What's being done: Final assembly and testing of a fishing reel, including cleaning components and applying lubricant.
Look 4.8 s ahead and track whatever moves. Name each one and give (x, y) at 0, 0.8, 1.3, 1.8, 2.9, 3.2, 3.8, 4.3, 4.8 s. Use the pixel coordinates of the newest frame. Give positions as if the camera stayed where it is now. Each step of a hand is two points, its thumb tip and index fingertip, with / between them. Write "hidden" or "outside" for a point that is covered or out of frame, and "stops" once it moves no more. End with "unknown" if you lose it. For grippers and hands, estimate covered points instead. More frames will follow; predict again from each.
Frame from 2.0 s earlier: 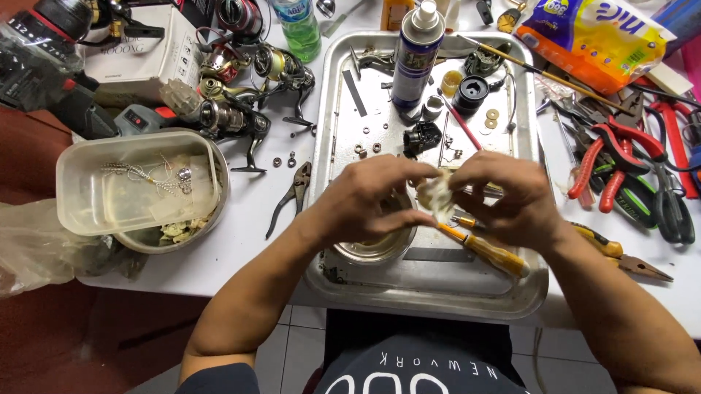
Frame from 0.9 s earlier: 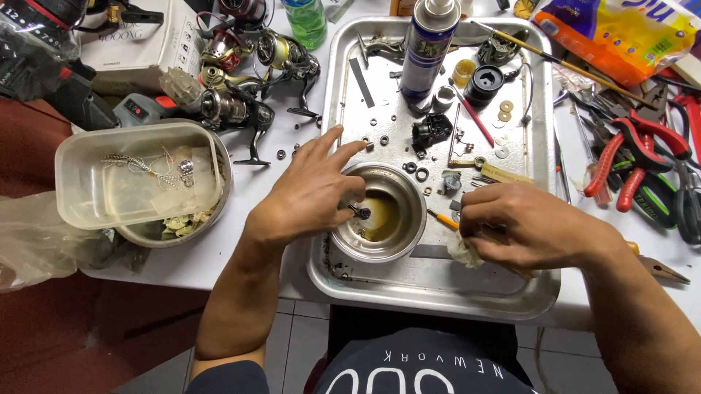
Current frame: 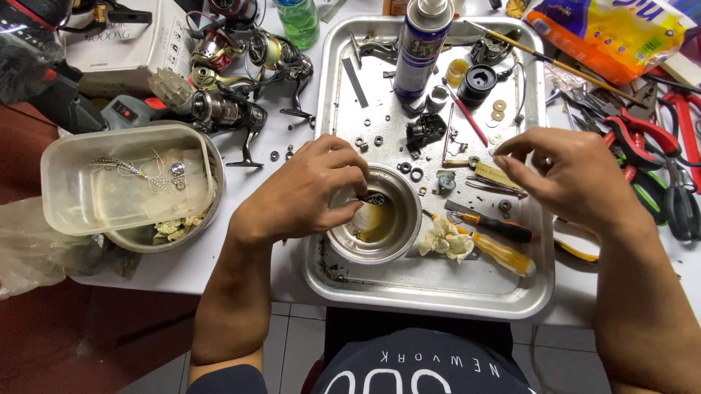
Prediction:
long wooden paintbrush: (554, 62) (554, 62) (554, 62) (554, 62) (554, 62) (554, 62) (543, 57) (549, 43) outside
small black reel part: (375, 198) (379, 202) (379, 199) (379, 202) (380, 206) (379, 205) (376, 209) stops
left hand: (363, 209)/(361, 195) (368, 210)/(374, 198) (369, 210)/(375, 195) (367, 210)/(378, 196) (368, 214)/(371, 202) (365, 211)/(367, 202) (365, 215)/(373, 202) (366, 222)/(374, 202) (365, 224)/(372, 208)
right hand: (499, 169)/(501, 158) (514, 142)/(520, 135) (514, 142)/(518, 135) (497, 168)/(501, 159) (519, 166)/(528, 156) (572, 130)/(581, 126) (545, 57)/(560, 45) (553, 51)/(567, 46) outside/(687, 40)

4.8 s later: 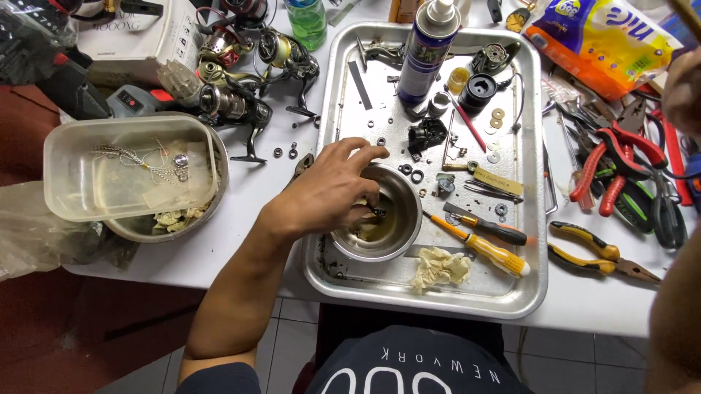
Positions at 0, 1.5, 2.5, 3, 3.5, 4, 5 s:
long wooden paintbrush: (688, 19) (510, 154) (492, 163) (488, 168) (494, 169) (491, 169) (509, 193)
small black reel part: (378, 212) (367, 210) (363, 209) (363, 210) (364, 209) (364, 209) (371, 206)
left hand: (367, 222)/(374, 206) (354, 212)/(357, 206) (350, 211)/(353, 210) (351, 211)/(354, 209) (351, 212)/(354, 210) (351, 211)/(352, 210) (358, 208)/(358, 208)
right hand: outside/(672, 60) (417, 180)/(411, 200) (408, 185)/(406, 199) (407, 187)/(405, 201) (408, 187)/(403, 200) (415, 184)/(418, 203) (415, 205)/(412, 208)

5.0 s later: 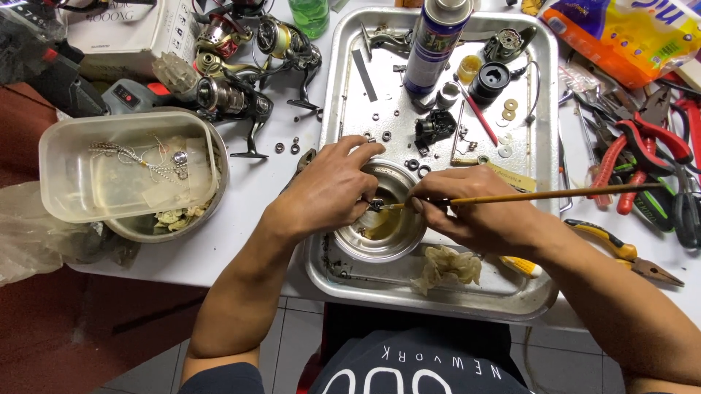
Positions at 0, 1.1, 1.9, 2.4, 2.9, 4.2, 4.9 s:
long wooden paintbrush: (524, 196) (531, 196) (524, 198) (517, 190) (516, 223) (520, 220) (526, 204)

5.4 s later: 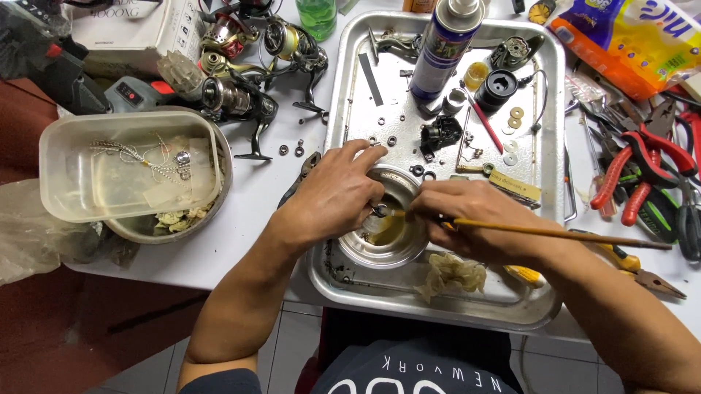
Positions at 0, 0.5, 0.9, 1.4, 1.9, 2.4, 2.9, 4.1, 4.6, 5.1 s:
long wooden paintbrush: (529, 230) (534, 213) (527, 218) (529, 222) (528, 220) (527, 215) (528, 217) (564, 191) (545, 206) (539, 202)
left hand: (367, 206)/(368, 213) (367, 206)/(366, 213) (368, 206)/(369, 213) (366, 206)/(365, 214) (366, 206)/(365, 213) (365, 208)/(367, 213) (367, 208)/(369, 212) (372, 193)/(373, 190) (381, 202)/(390, 198) (381, 200)/(382, 199)
right hand: (420, 221)/(417, 222) (424, 218)/(422, 219) (420, 219)/(418, 219) (422, 217)/(423, 221) (422, 216)/(423, 220) (425, 213)/(426, 217) (424, 213)/(422, 216) (452, 193)/(447, 206) (432, 204)/(430, 212) (430, 211)/(428, 220)

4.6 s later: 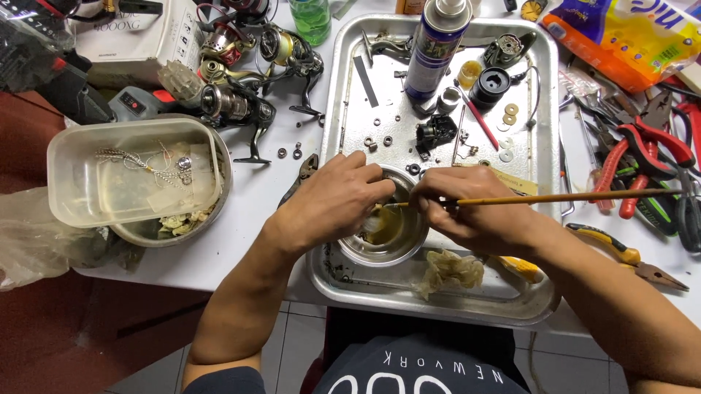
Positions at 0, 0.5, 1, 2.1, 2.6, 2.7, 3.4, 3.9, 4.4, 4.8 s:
long wooden paintbrush: (535, 199) (529, 195) (531, 210) (529, 211) (524, 217) (520, 217) (521, 222) (530, 208) (524, 222) (521, 224)
right hand: (424, 201)/(423, 208) (424, 207)/(421, 217) (419, 207)/(418, 214) (418, 210)/(419, 214) (416, 212)/(416, 214) (415, 218)/(413, 221) (415, 214)/(411, 218) (416, 209)/(415, 214) (417, 213)/(417, 215) (415, 215)/(415, 220)

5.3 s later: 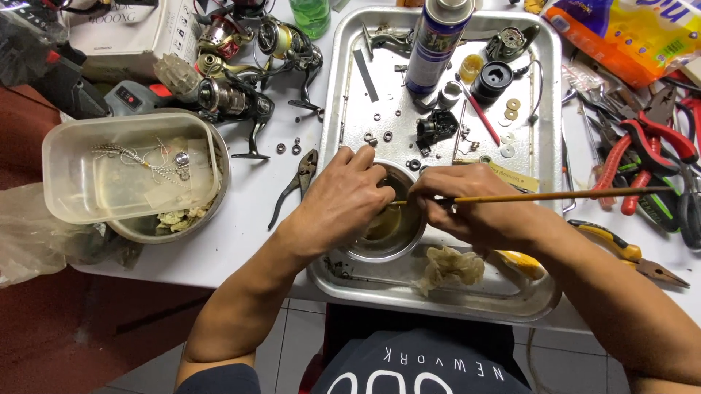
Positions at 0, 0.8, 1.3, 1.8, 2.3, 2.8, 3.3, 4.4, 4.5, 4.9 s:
long wooden paintbrush: (532, 197) (600, 231) (619, 236) (646, 208) (636, 54) (555, 58) (561, 76) stops
small steel bowl: (379, 211) (379, 211) (379, 211) (379, 211) (379, 211) (379, 211) (379, 211) (420, 189) (425, 168) (345, 128)
small black reel part: hidden (389, 191) (384, 201) (379, 209) (395, 196) (389, 209) (387, 204) (376, 240) (389, 245) (401, 230)
left hand: (383, 209)/(381, 199) (378, 202)/(380, 189) (371, 205)/(365, 209) (363, 209)/(359, 221) (378, 199)/(380, 198) (376, 216)/(375, 214) (369, 205)/(368, 210) (364, 253)/(366, 244) (380, 259)/(380, 252) (388, 244)/(396, 231)
right hand: (421, 202)/(420, 207) (522, 215)/(502, 220) (561, 213)/(531, 218) (584, 182)/(567, 171) (614, 51)/(596, 42) (549, 39)/(545, 30) (518, 117)/(512, 111) (464, 167)/(460, 162) (472, 148)/(468, 133) (394, 95)/(399, 104)

